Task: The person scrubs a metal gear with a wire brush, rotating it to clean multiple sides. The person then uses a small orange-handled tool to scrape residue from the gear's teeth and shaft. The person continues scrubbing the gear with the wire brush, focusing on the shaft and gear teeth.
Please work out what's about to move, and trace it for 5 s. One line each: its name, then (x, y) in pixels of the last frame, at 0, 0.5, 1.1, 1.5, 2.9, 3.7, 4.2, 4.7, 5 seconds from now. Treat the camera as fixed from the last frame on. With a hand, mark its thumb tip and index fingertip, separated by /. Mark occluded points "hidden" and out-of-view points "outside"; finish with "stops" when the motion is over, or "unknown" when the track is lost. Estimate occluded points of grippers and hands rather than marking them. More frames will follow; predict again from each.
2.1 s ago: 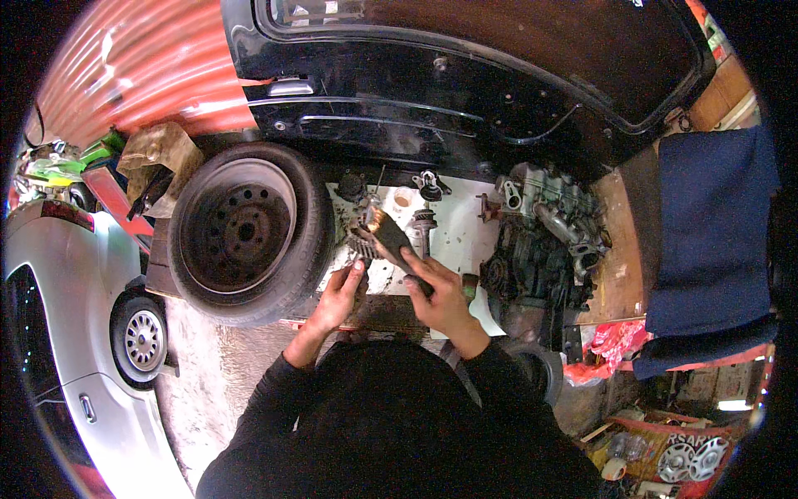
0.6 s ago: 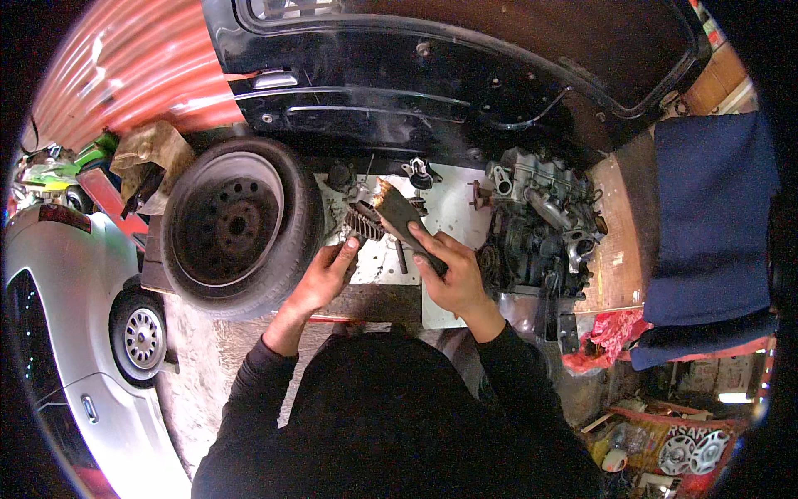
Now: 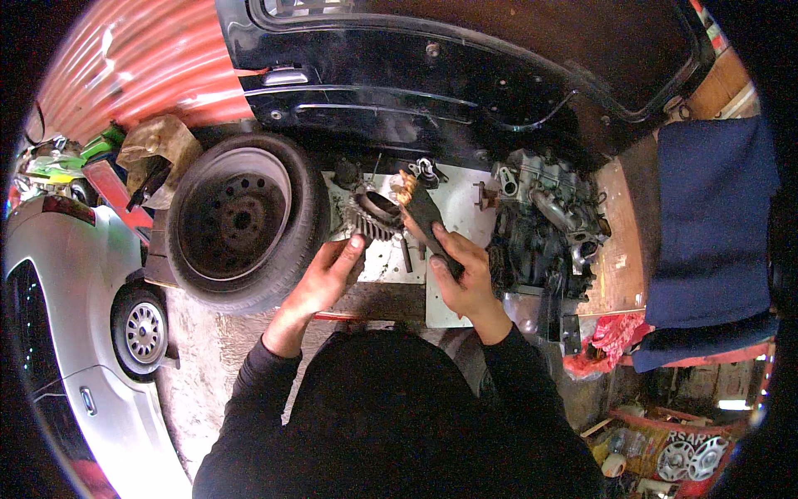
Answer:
metal helical gear with shaft: (373, 222) (386, 236) (381, 226) (360, 214) (371, 224) (376, 225) (385, 226) (381, 227) (381, 220)
worn wooden wire brush: (425, 218) (408, 213) (417, 218) (400, 210) (411, 211) (446, 222) (448, 230) (452, 217) (445, 215)
left hand: (357, 231)/(358, 267) (378, 255)/(362, 270) (376, 243)/(365, 249) (357, 227)/(363, 252) (354, 231)/(372, 257) (359, 233)/(377, 250) (366, 240)/(377, 247) (366, 235)/(375, 240) (362, 228)/(378, 248)
right hand: (426, 259)/(426, 223) (420, 264)/(417, 230) (427, 267)/(429, 231) (417, 263)/(419, 225) (427, 253)/(430, 219) (447, 251)/(452, 224) (451, 261)/(457, 231) (451, 257)/(456, 228) (448, 251)/(454, 217)

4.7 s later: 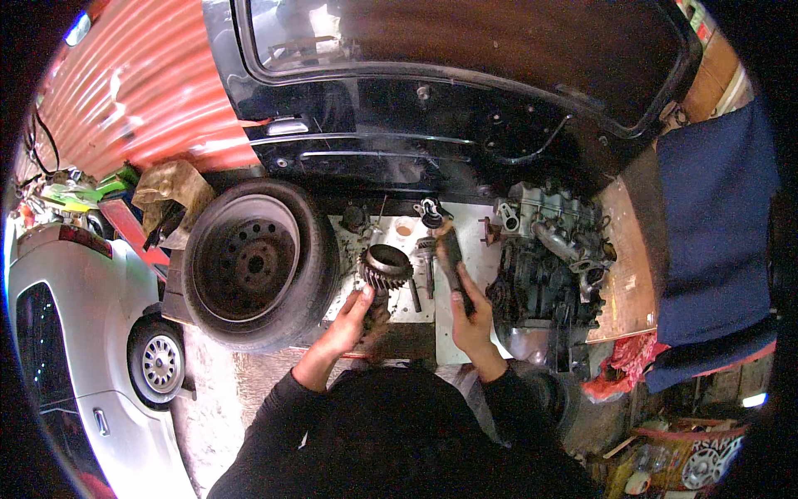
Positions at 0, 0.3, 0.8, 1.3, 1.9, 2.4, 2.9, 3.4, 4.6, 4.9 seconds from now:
metal helical gear with shaft: (384, 272) (382, 266) (392, 267) (395, 269) (394, 283) (386, 277) (390, 285) (391, 272) (392, 259) (393, 258)
worn wooden wire brush: (451, 259) (445, 258) (436, 269) (435, 273) (413, 260) (417, 267) (416, 270) (438, 287) (443, 282) (432, 257)
left hand: (368, 282)/(380, 284) (364, 276)/(382, 293) (382, 279)/(369, 300) (388, 286)/(375, 295) (385, 301)/(374, 298) (380, 295)/(363, 299) (384, 304)/(363, 295) (383, 296)/(357, 285) (385, 284)/(357, 275) (385, 281)/(357, 271)
right hand: (452, 298)/(456, 270) (449, 293)/(453, 260) (446, 313)/(443, 280) (444, 313)/(441, 285) (433, 308)/(427, 277) (432, 317)/(430, 285) (425, 322)/(426, 288) (434, 330)/(439, 297) (436, 321)/(444, 288) (429, 308)/(440, 270)

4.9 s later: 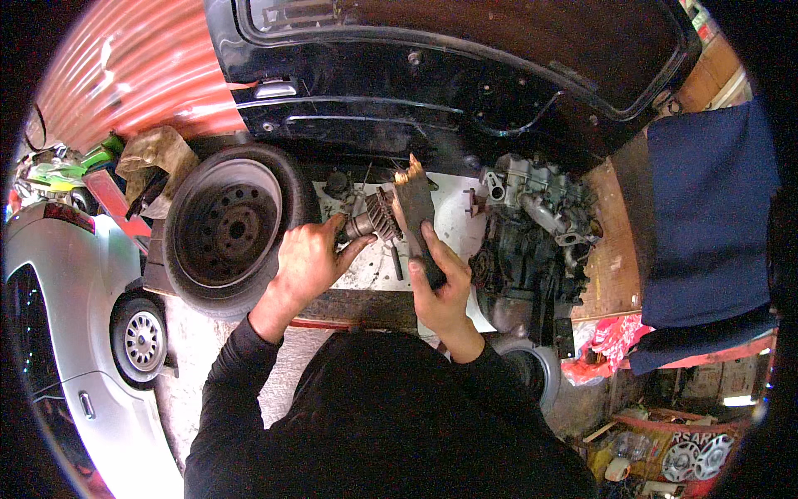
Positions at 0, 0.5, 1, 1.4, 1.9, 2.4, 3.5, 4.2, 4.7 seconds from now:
metal helical gear with shaft: (378, 217) (380, 218) (370, 210) (380, 220) (373, 227) (376, 230) (353, 252) (366, 290) (362, 283)
worn wooden wire brush: (418, 216) (426, 232) (429, 241) (434, 242) (433, 248) (429, 234) (413, 271) (404, 266) (398, 266)
left hand: (368, 240)/(340, 230) (371, 243)/(340, 231) (362, 238)/(335, 221) (371, 247)/(343, 239) (369, 251)/(347, 246) (365, 249)/(357, 271) (353, 274)/(340, 265) (346, 308)/(339, 281) (346, 300)/(336, 278)
right hand: (413, 268)/(426, 229) (417, 279)/(430, 242) (416, 284)/(427, 249) (417, 285)/(428, 252) (420, 292)/(427, 261) (426, 287)/(434, 251) (433, 314)/(425, 275) (426, 310)/(415, 271) (420, 311)/(411, 274)

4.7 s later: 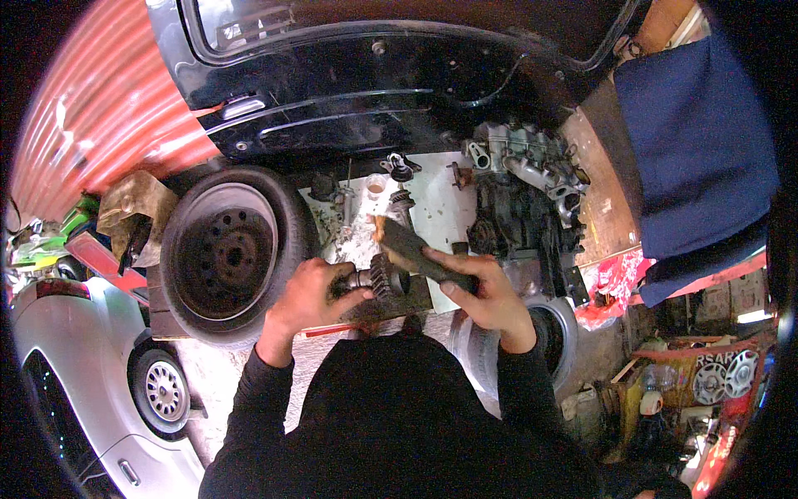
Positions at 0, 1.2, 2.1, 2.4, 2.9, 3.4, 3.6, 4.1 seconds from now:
metal helical gear with shaft: (379, 277) (408, 279) (410, 285) (416, 293) (415, 278) (405, 282) (404, 275) (414, 263)
worn wooden wire brush: (414, 252) (444, 256) (442, 260) (448, 256) (443, 239) (445, 255) (431, 237) (447, 183)
left hand: (368, 298)/(352, 279) (399, 276)/(384, 272) (401, 280)/(388, 286) (401, 288)/(389, 297) (398, 278)/(393, 285) (384, 269)/(392, 281) (381, 268)/(389, 280) (407, 282)/(388, 285)
right hand: (445, 290)/(428, 257) (477, 283)/(457, 254) (477, 284)/(457, 256) (479, 272)/(458, 251) (481, 265)/(456, 237) (489, 265)/(460, 243) (483, 260)/(455, 237) (478, 229)/(460, 188)

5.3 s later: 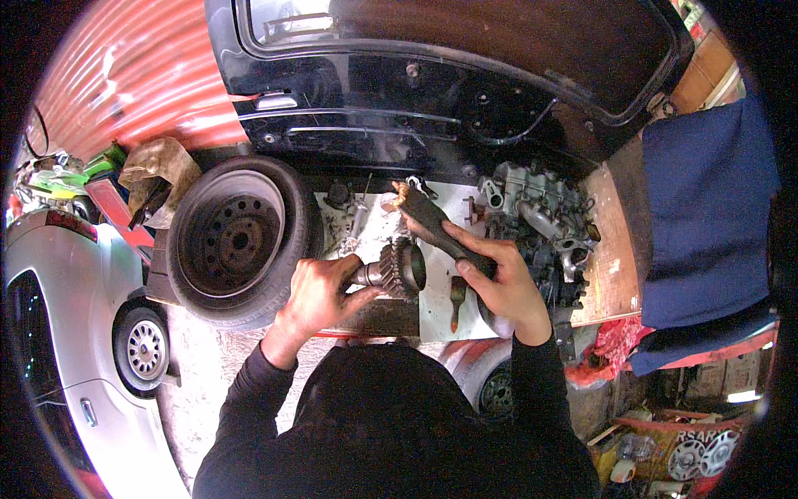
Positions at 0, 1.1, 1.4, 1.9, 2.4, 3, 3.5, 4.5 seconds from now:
metal helical gear with shaft: (393, 271) (369, 237) (366, 225) (361, 220) (370, 220) (376, 220) (389, 226) (376, 222)
worn wooden wire brush: (434, 225) (423, 236) (409, 221) (409, 220) (416, 215) (436, 212) (444, 228) (439, 220)
left hand: (380, 293)/(355, 274) (352, 252)/(368, 261) (358, 235)/(365, 270) (354, 236)/(353, 267) (361, 239)/(358, 267) (366, 235)/(362, 268) (374, 243)/(369, 274) (352, 241)/(376, 261)
right hand: (462, 269)/(447, 230) (437, 284)/(436, 241) (423, 270)/(419, 226) (420, 268)/(419, 227) (431, 262)/(433, 220) (442, 256)/(446, 216) (449, 267)/(452, 227) (445, 270)/(453, 225)

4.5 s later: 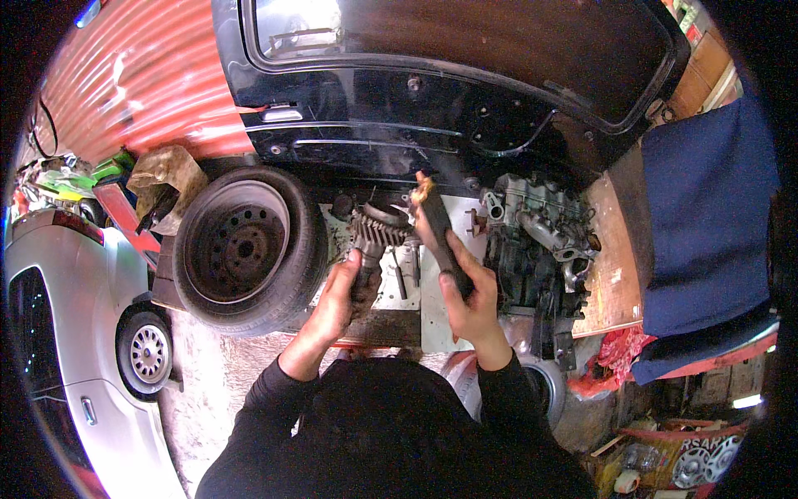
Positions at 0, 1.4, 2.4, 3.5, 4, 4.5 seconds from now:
metal helical gear with shaft: (377, 232) (370, 221) (366, 194) (454, 176) (420, 177) (378, 165)
worn wooden wire brush: (436, 230) (399, 217) (395, 219) (488, 210) (467, 201) (447, 173)
left hand: (353, 250)/(376, 270) (372, 254)/(368, 255) (371, 230)/(367, 233) (423, 206)/(448, 235) (401, 206)/(415, 231) (355, 194)/(368, 225)
right hand: (442, 279)/(450, 235) (410, 265)/(415, 230) (402, 266)/(410, 236) (473, 245)/(496, 213) (463, 232)/(475, 202) (435, 221)/(451, 184)

